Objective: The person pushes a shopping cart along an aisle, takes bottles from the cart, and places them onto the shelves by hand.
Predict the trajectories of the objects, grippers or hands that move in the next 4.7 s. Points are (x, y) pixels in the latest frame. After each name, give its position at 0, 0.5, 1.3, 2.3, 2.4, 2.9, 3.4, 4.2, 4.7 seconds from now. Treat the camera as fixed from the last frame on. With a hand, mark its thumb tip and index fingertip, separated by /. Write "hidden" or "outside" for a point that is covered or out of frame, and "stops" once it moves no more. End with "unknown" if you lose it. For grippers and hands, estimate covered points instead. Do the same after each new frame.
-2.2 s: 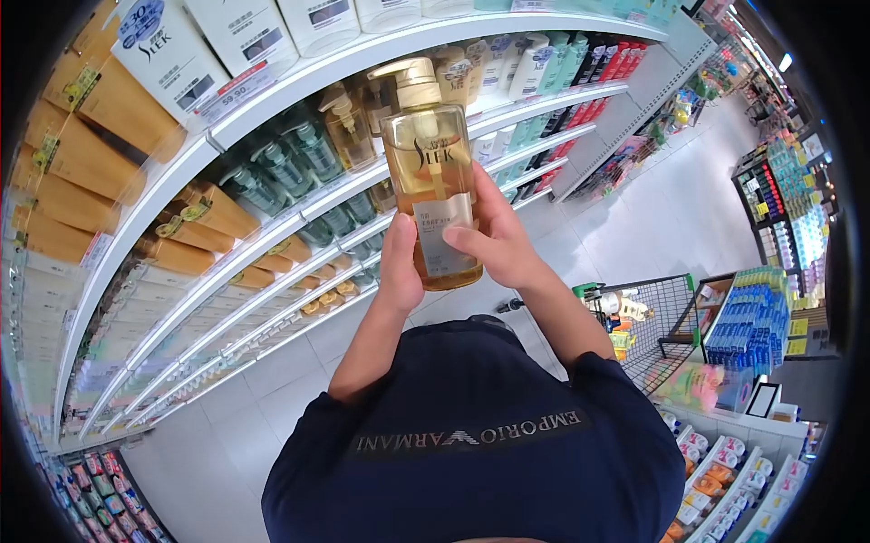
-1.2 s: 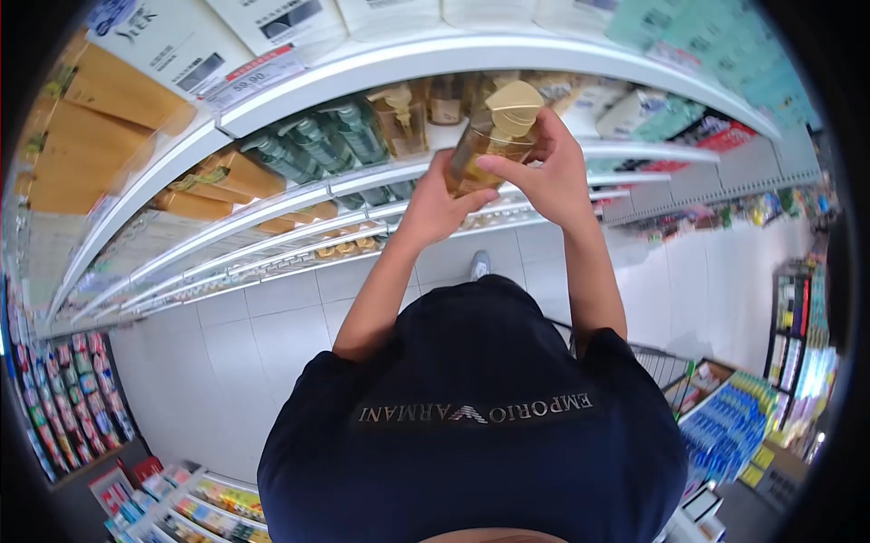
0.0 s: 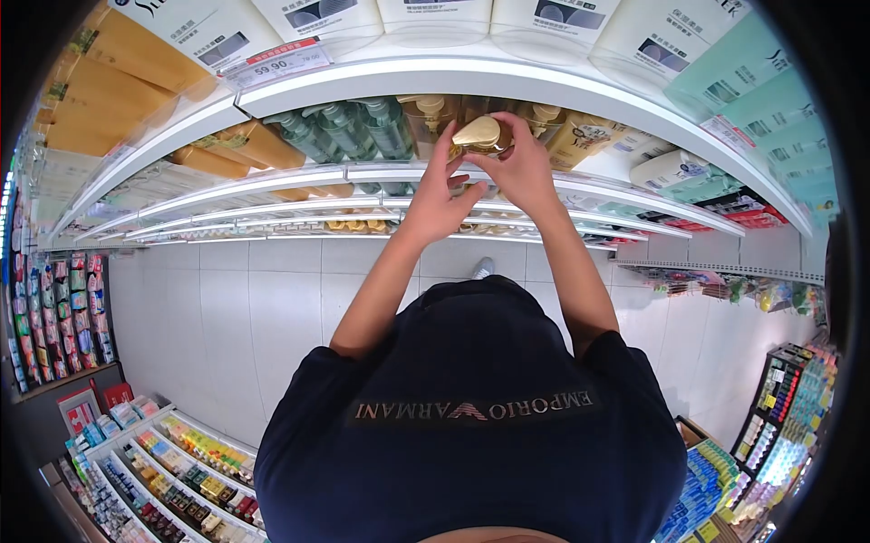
clear amber pump bottle: (478, 141) (483, 134) (480, 123) (481, 127) (483, 129) (475, 135) (478, 127) stops
wire shopping cart with green trim: (632, 427) (632, 427) (632, 427) (632, 427) (632, 427) (632, 427) (632, 427) (571, 468) (576, 477)
left hand: (486, 187)/(452, 125) (482, 179)/(459, 124) (482, 155)/(463, 105) (479, 163)/(463, 106) (480, 164)/(464, 106) (480, 168)/(465, 107) (514, 207)/(508, 164) (523, 409)/(529, 406) (533, 425)/(543, 421)
right hand: (470, 157)/(496, 116) (478, 149)/(500, 106) (484, 109)/(493, 95) (488, 101)/(489, 98) (491, 102)/(488, 99) (489, 104)/(490, 99) (583, 298)/(586, 291) (528, 441)/(530, 442) (529, 435)/(531, 432)

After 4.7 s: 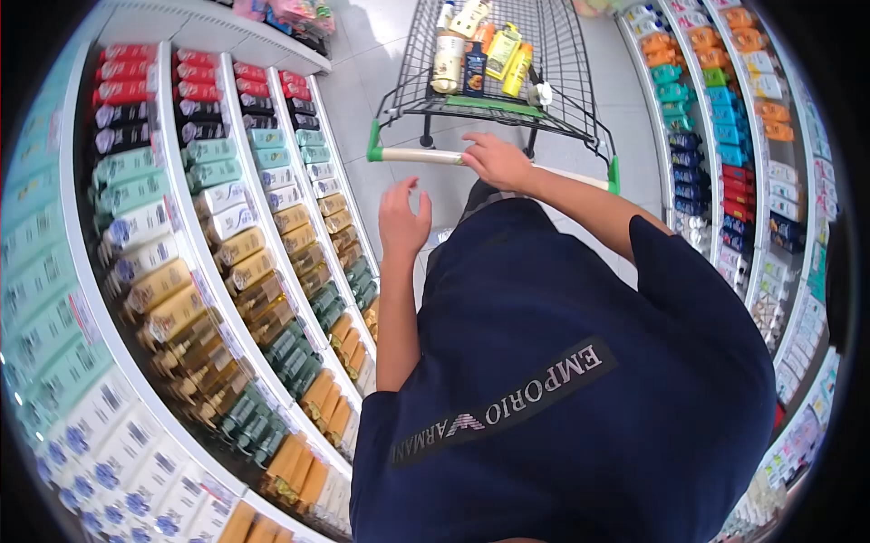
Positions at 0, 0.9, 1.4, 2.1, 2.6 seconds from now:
white pump bottle with blue sticker: (540, 95) (535, 88) (529, 78) (539, 82) (324, 259)
wire shopping cart with green trim: (495, 79) (495, 50) (494, 37) (485, 39) (485, 39)
left hand: (423, 194)/(415, 180) (430, 131)/(432, 144) (434, 118)/(436, 133) (545, 127)/(513, 60) (375, 285)/(329, 234)
right hand: (468, 164)/(470, 156) (538, 95)/(543, 91) (542, 82)/(541, 76) (607, 77)/(544, 51) (383, 317)/(266, 173)

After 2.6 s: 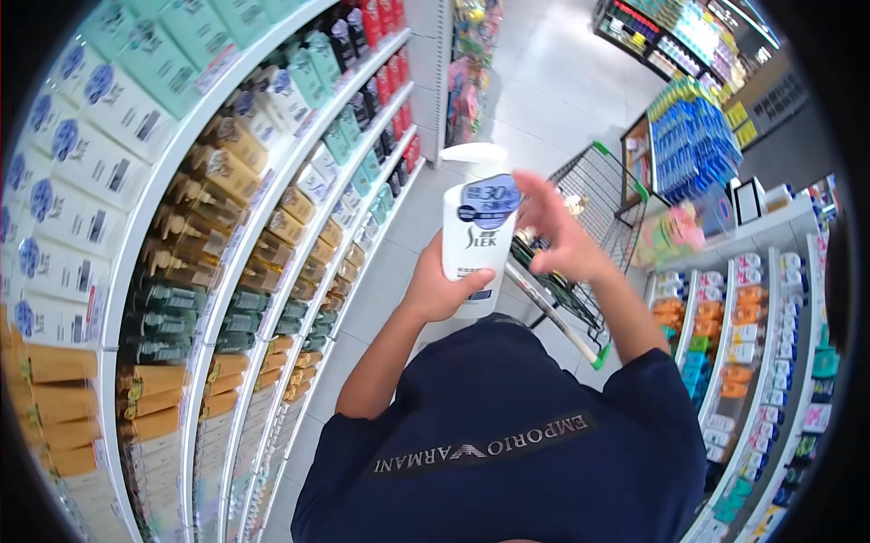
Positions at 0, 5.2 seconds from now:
white pump bottle with blue sticker: (477, 238) (507, 136)
left hand: (492, 274)/(480, 232) (403, 392)/(394, 399)
right hand: (527, 272)/(514, 174) (518, 181)/(496, 161)

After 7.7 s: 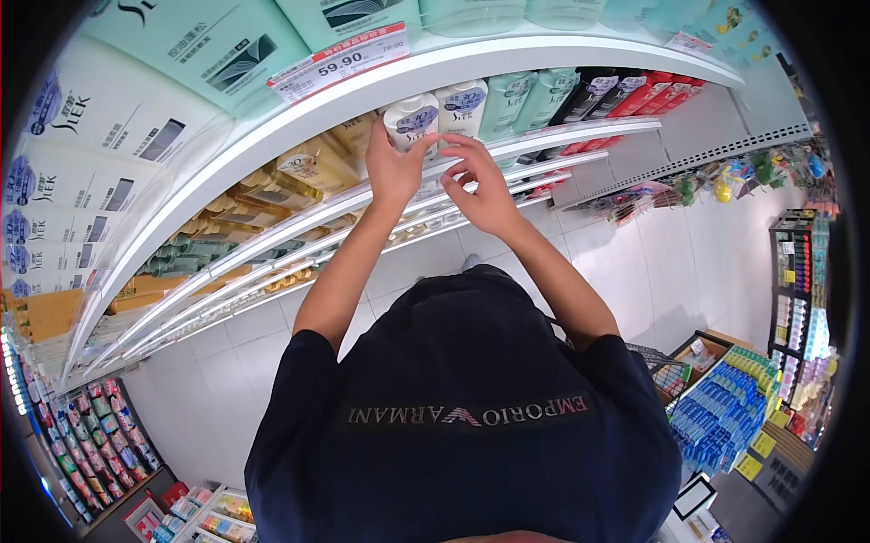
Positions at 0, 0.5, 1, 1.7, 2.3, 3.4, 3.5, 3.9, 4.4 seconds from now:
wire shopping cart with green trim: (658, 369) (658, 369) (658, 369) (658, 369) (601, 418) (622, 462) (620, 463) (616, 456) (616, 448)
left hand: (436, 134)/(401, 115) (434, 133)/(388, 107) (429, 140)/(389, 116) (372, 207)/(360, 199) (478, 344)/(486, 325) (563, 406)/(568, 398) (560, 407)/(558, 399) (557, 417)/(550, 403) (545, 426)/(543, 423)
right hand: (447, 184)/(442, 153) (447, 180)/(441, 159) (439, 204)/(428, 184) (428, 292)/(420, 281) (558, 401)/(572, 396) (537, 448)/(531, 445) (541, 451)/(533, 450) (547, 456)/(543, 455) (578, 414)/(580, 409)

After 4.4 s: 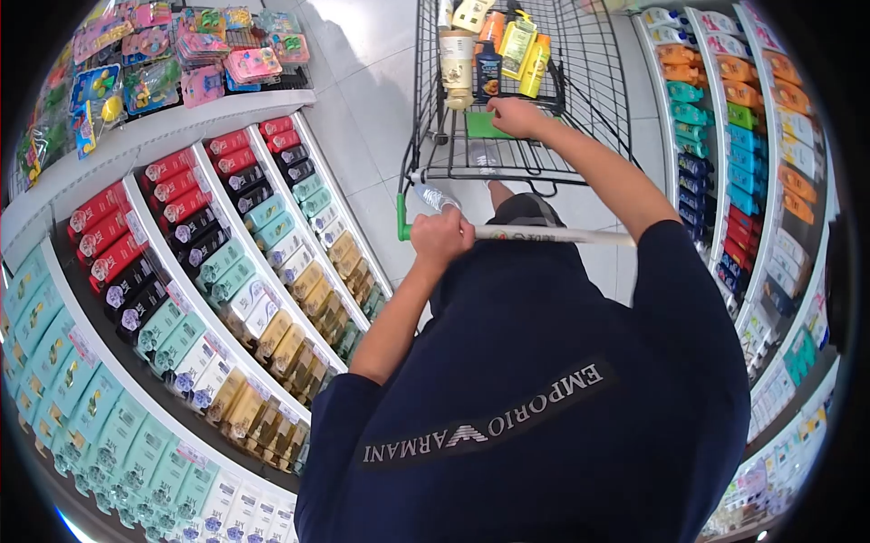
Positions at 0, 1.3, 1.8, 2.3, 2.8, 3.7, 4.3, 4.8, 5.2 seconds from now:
cream-gold pump bottle: (457, 68) (477, 115) (531, 117) (537, 103) (398, 168) (367, 258) (301, 337) (295, 401) (283, 409)
wire shopping cart with green trim: (517, 92) (507, 92) (521, 73) (527, 41) (530, 38) (530, 38) (530, 38) (530, 38) hidden
left hand: (463, 221)/(455, 225) (474, 244)/(469, 251) (456, 208)/(449, 213) (453, 161)/(436, 146) (454, 230)/(361, 189) (391, 332)/(385, 265) (290, 388)/(310, 348) (300, 436)/(297, 403) (296, 426)/(285, 410)
right hand: (494, 118)/(490, 111) (486, 126)/(479, 110) (533, 134)/(533, 105) (567, 116)/(561, 87) (423, 284)/(393, 195) (343, 331)/(321, 284) (286, 400)/(273, 379) (287, 441)/(280, 430) (283, 442)/(273, 432)

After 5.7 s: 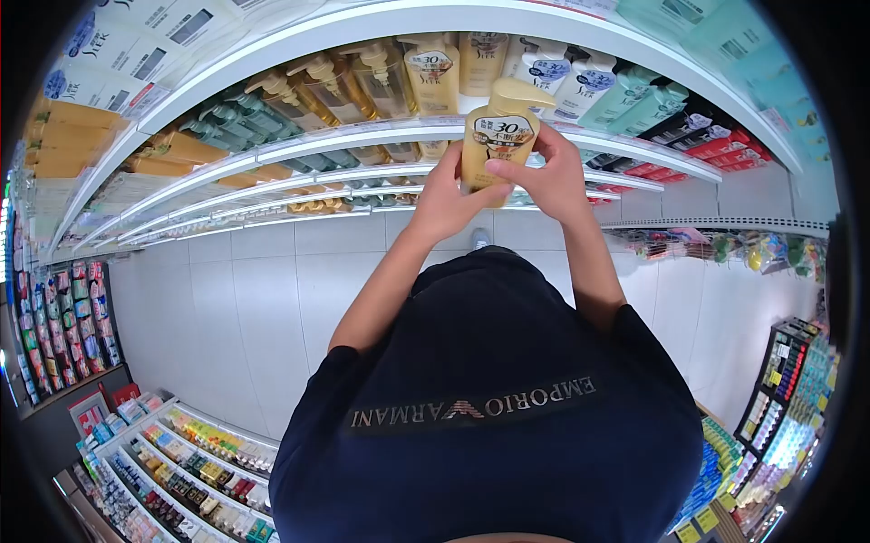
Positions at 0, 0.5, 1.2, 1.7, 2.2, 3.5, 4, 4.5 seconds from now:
cream-gold pump bottle: (498, 143) (502, 92) (491, 89) (494, 87) stops
wire shopping cart with green trim: (590, 441) (590, 441) (590, 441) (590, 441) (590, 441) (590, 441) (590, 441) (574, 448)
left hand: (508, 192)/(481, 145) (466, 159)/(457, 109) (485, 142)/(472, 81) (495, 137)/(466, 77) (502, 130)/(461, 67) (505, 119)/(476, 59) (505, 318)/(515, 302) (461, 405)/(474, 394)
right hand: (490, 164)/(500, 128) (492, 112)/(509, 76) (482, 106)/(498, 71) (492, 99)/(509, 67) (493, 88)/(509, 63) (529, 110)/(532, 73) (622, 312)/(615, 313) (533, 451)/(536, 461)

